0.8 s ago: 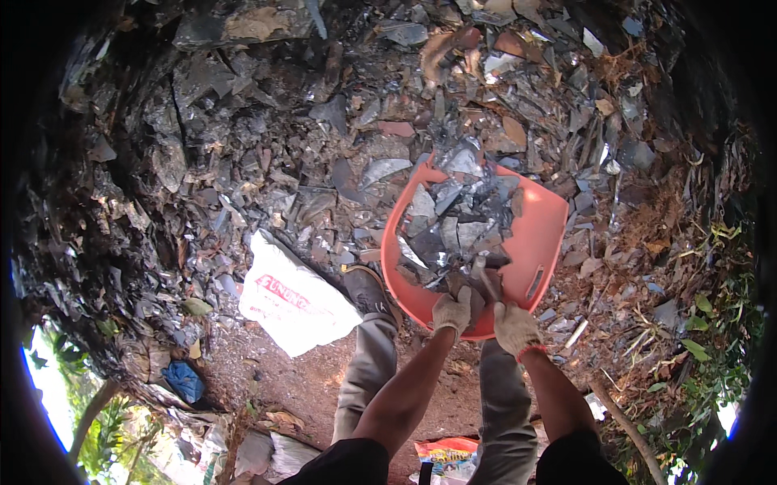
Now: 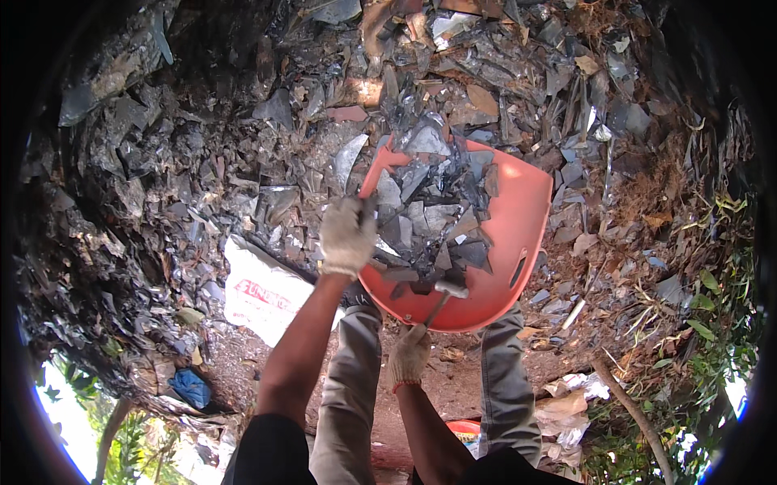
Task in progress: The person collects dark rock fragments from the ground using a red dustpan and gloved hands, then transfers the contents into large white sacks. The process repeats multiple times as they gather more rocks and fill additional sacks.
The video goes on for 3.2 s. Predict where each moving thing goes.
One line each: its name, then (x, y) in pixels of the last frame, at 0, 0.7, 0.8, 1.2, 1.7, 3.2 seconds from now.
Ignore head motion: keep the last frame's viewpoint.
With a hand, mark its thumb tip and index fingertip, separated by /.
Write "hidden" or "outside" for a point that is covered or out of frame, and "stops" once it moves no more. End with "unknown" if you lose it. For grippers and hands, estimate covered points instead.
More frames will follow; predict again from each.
red plastic dustpan: (454, 236) (434, 237) (437, 236) (423, 203) (443, 188) (443, 188)
small metal-headed hammer: (439, 303) (482, 178) (529, 207) (529, 201) (535, 210) (547, 210)
heap of dark rock fragments: (431, 218) (415, 225) (417, 225) (397, 196) (408, 190) (408, 190)
left hand: (369, 212)/(362, 210) (359, 191)/(362, 210) (369, 198)/(361, 217) (348, 187)/(342, 213) (440, 72)/(403, 11) (472, 28)/(489, 30)
right hand: (414, 322)/(410, 327) (483, 210)/(497, 222) (523, 237)/(535, 248) (505, 214)/(499, 220) (526, 218)/(524, 223) (526, 230)/(522, 244)

